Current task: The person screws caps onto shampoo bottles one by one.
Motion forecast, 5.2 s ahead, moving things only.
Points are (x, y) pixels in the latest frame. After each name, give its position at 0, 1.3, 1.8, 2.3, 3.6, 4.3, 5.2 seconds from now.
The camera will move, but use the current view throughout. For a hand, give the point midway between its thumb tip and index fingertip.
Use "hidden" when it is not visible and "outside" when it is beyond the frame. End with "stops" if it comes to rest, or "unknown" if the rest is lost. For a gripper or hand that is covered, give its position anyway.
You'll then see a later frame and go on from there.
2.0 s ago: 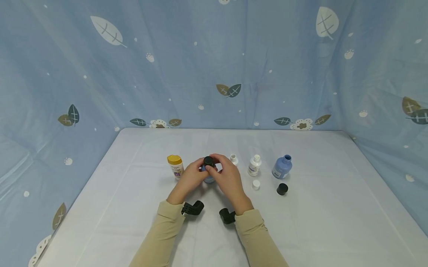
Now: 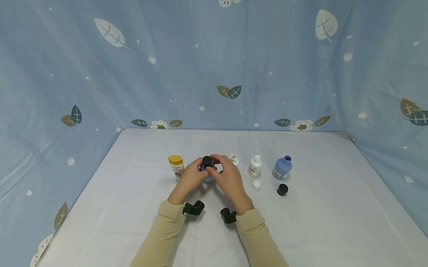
small white bottle cap: hidden (234, 186) (234, 186) (234, 186) (233, 186) (243, 170) (238, 158)
left hand: (210, 166) (210, 148) (235, 153) (236, 152) (238, 161) stops
right hand: (207, 163) (232, 147) (239, 161) (235, 173) (231, 188) (240, 169) (237, 158)

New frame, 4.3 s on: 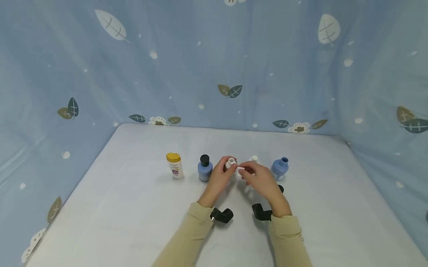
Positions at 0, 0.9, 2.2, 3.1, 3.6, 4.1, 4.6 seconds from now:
small white bottle cap: (241, 170) (237, 158) (234, 160) stops
right hand: (237, 169) (236, 158) (233, 162) stops

